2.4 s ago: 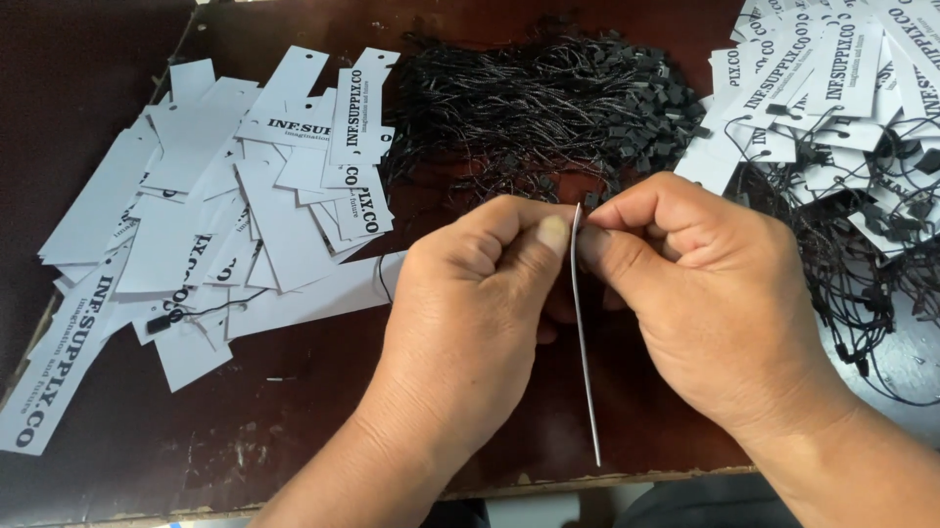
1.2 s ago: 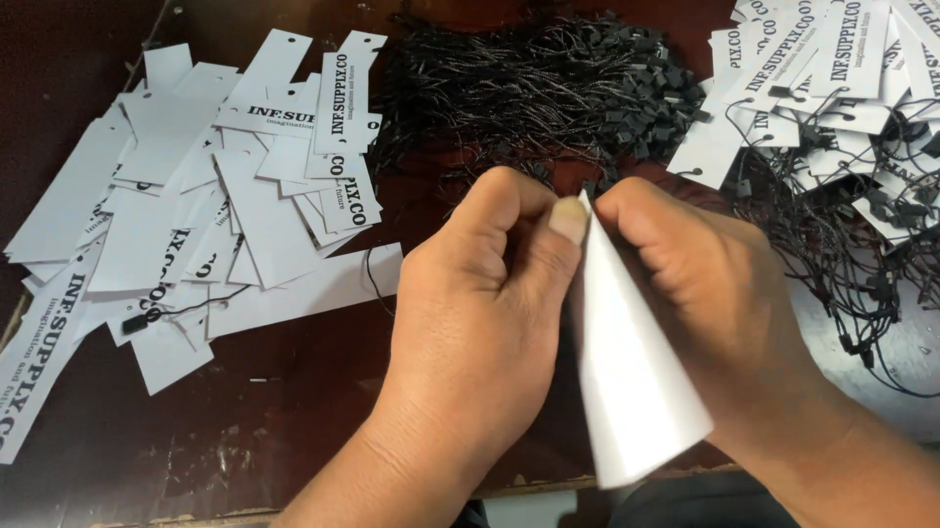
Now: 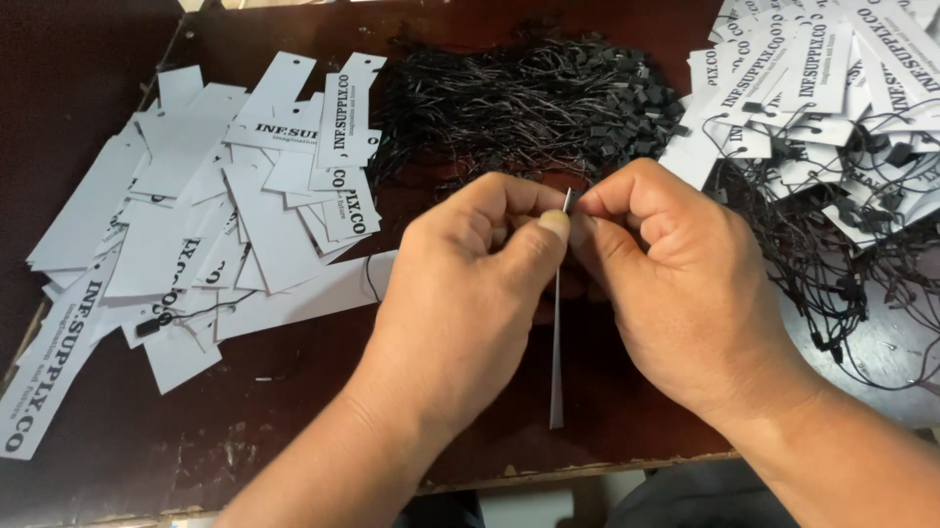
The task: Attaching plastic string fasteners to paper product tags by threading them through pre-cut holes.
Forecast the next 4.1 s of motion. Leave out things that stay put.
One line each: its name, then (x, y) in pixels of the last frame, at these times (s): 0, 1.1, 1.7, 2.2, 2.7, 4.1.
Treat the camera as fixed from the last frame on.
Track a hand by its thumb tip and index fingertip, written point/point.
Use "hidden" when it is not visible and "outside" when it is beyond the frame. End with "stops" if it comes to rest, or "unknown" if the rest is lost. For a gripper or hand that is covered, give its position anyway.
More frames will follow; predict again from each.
white printed paper tag: (560, 315) (576, 318) (601, 319) (573, 325) (562, 320) (546, 336)
left hand: (557, 217)/(573, 228) (565, 209)/(561, 232) (561, 207)/(553, 231) (562, 201)/(552, 232) (556, 204)/(550, 237) (546, 201)/(550, 225)
right hand: (584, 219)/(579, 236) (622, 230)/(599, 231) (619, 220)/(595, 234) (606, 228)/(574, 196) (605, 234)/(574, 189) (614, 248)/(606, 228)

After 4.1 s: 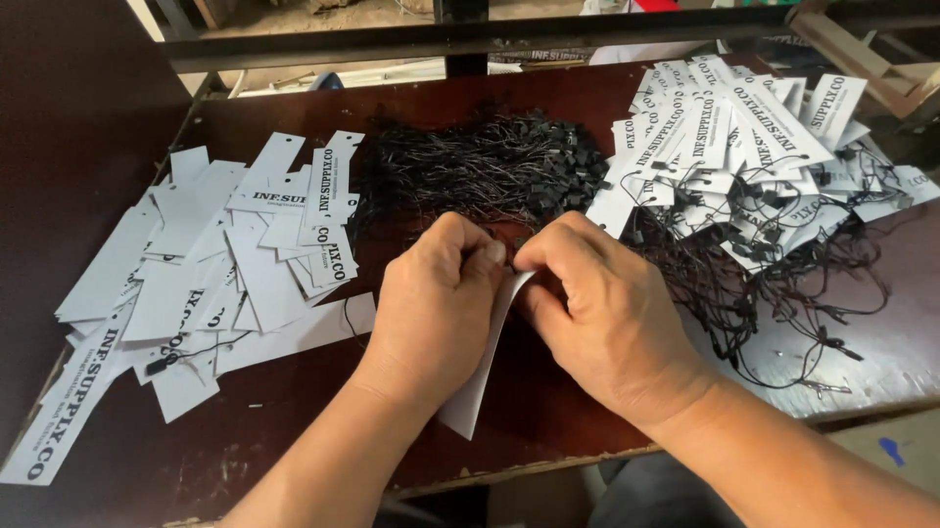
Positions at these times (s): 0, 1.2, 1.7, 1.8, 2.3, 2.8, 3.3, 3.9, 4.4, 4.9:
white printed paper tag: (483, 356) (750, 94) (749, 120) stops
black string fastener: hidden (724, 216) (726, 160) stops
black string fastener: hidden hidden hidden hidden hidden hidden (519, 275) (515, 270) (523, 274) (544, 281)
left hand: (487, 250)/(492, 269) (478, 262)/(482, 276) (484, 257)/(482, 280) (484, 256)/(482, 280) (444, 244)/(450, 246) (454, 253)/(460, 253) (515, 285)/(518, 244) (491, 261)/(488, 271) (506, 262)/(502, 272) (529, 269)/(521, 282)
right hand: (541, 285)/(529, 269) (746, 165)/(750, 171) (743, 166)/(769, 135) (706, 177)/(715, 151) (555, 277)/(542, 258) (546, 284)/(532, 259) (560, 274)/(567, 274) (586, 258)/(573, 247) (572, 250)/(581, 277) (548, 289)/(539, 285)

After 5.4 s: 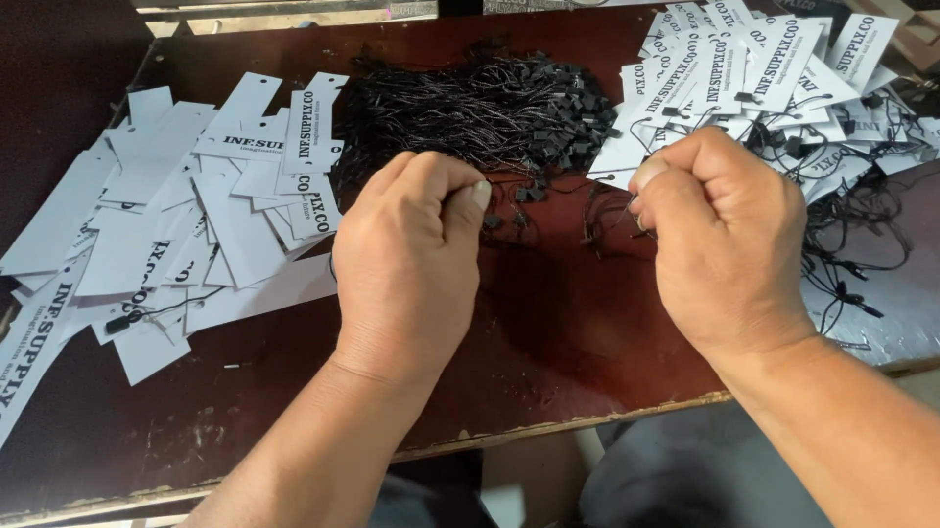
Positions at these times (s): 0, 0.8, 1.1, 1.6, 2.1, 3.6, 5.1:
white printed paper tag: (310, 128) (310, 128) (310, 128) (310, 128) (310, 128) (310, 128) (485, 233)
black string fastener: (566, 175) (533, 234) (537, 226) (545, 225) (564, 266) (553, 280) (583, 241)
left hand: (467, 194)/(474, 203) (500, 236)/(534, 156) (519, 231)/(546, 140) (545, 231)/(542, 138) (307, 199)/(239, 206) (334, 168)/(274, 200) (422, 270)/(462, 226)
right hand: (661, 182)/(641, 203) (545, 235)/(534, 210) (553, 236)/(555, 238) (560, 226)/(569, 242) (578, 223)/(580, 234) (563, 224)/(568, 243) (585, 203)/(571, 206)

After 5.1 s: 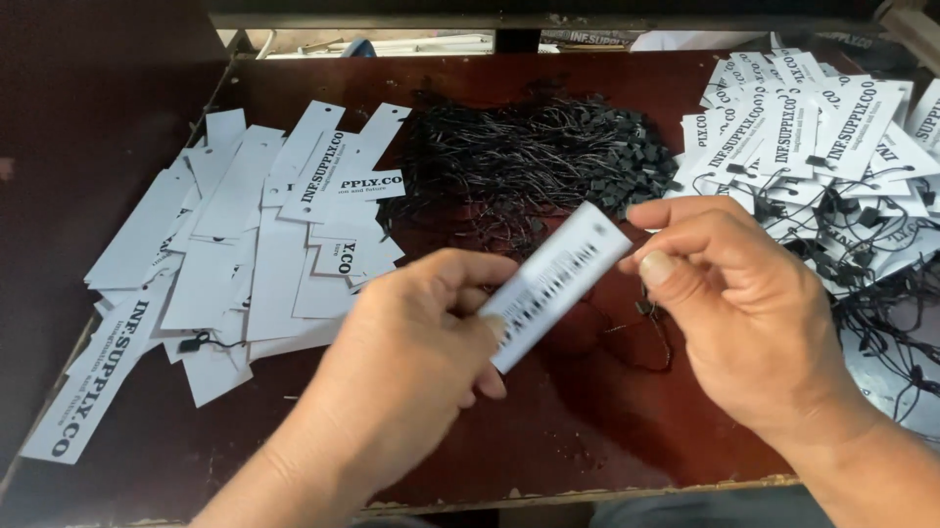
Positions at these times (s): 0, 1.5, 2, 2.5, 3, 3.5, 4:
white printed paper tag: (546, 290) (609, 298) (612, 379) (650, 408) (732, 346) (860, 181) (861, 150)
black string fastener: (646, 308) (628, 274) (624, 282) (613, 287) (589, 305) (728, 253) (743, 223)
left hand: (484, 327)/(522, 280) (603, 325)/(635, 278) (605, 288)/(625, 301) (601, 289)/(592, 318) (561, 261)/(567, 295) (451, 231)/(474, 228) (543, 292)/(543, 310)
right hand: (651, 270)/(635, 271) (637, 275)/(637, 287) (624, 284)/(629, 296) (630, 297)/(618, 313) (643, 309)/(636, 299) (753, 216)/(754, 238) (770, 212)/(782, 228)

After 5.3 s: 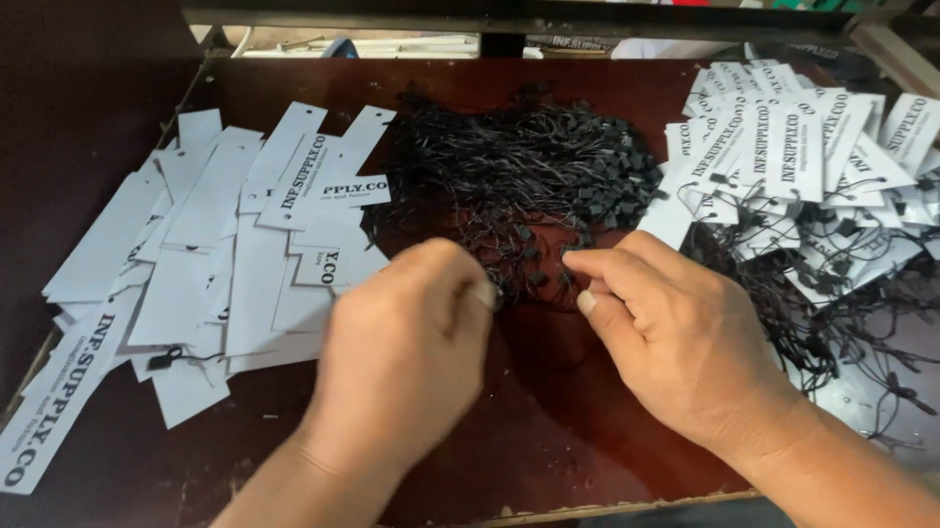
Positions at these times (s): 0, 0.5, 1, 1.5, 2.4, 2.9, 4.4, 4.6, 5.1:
black string fastener: hidden hidden hidden (562, 284) (599, 286) (627, 240) (607, 265) (629, 251) (569, 290)
left hand: (472, 291)/(469, 309) (519, 316)/(510, 321) (534, 316)/(500, 331) (576, 331)/(538, 340) (579, 306)/(591, 246) (524, 255)/(526, 268) (568, 280)/(561, 293) (543, 268)/(536, 284) (535, 271)/(549, 263)
right hand: (588, 297)/(569, 264) (595, 294)/(588, 290) (582, 292)/(594, 297) (612, 278)/(629, 289) (622, 292)/(610, 277) (714, 242)/(701, 221) (652, 265)/(647, 273) (716, 233)/(698, 256) (706, 243)/(700, 227)

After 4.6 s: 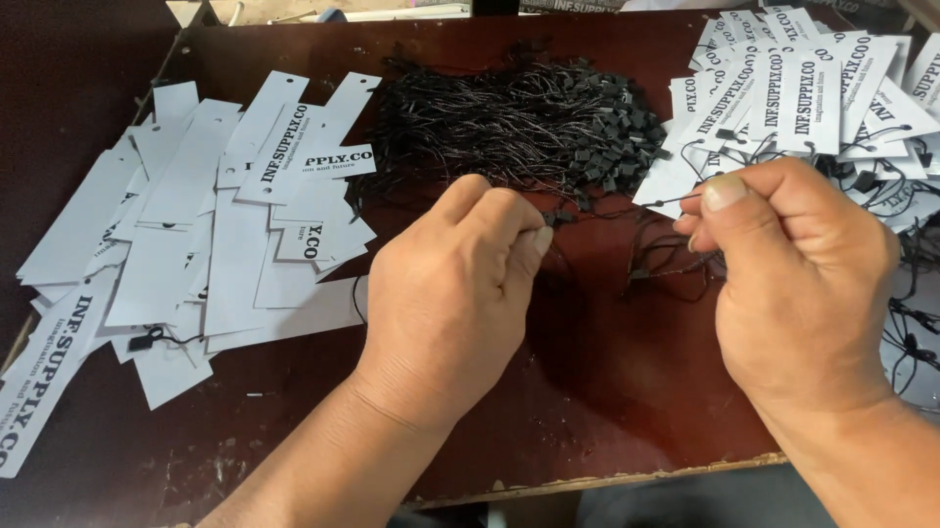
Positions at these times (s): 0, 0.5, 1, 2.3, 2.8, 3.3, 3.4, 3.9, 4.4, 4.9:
white printed paper tag: (284, 150) (284, 150) (284, 150) (284, 145) (163, 75) (511, 253) (570, 265) (596, 268) (603, 325) (588, 345)
black string fastener: (624, 208) (560, 251) (579, 253) (587, 257) (587, 257) (631, 224) (626, 227) (614, 242) (632, 225) (633, 230)
left hand: (532, 230)/(525, 247) (524, 232)/(538, 224) (554, 272)/(594, 192) (283, 180)/(204, 198) (166, 142)/(160, 165) (423, 220)/(450, 184) (483, 226)/(498, 202) (549, 192)/(543, 163) (627, 238)/(625, 259) (590, 246)/(614, 266)
right hand: (720, 184)/(701, 211) (708, 195)/(702, 178) (590, 278)/(585, 261) (599, 257)/(606, 266) (599, 255)/(603, 263) (644, 219)/(647, 236) (634, 225)/(637, 240) (617, 241)/(621, 264) (633, 236)/(626, 260) (624, 244)/(620, 271)

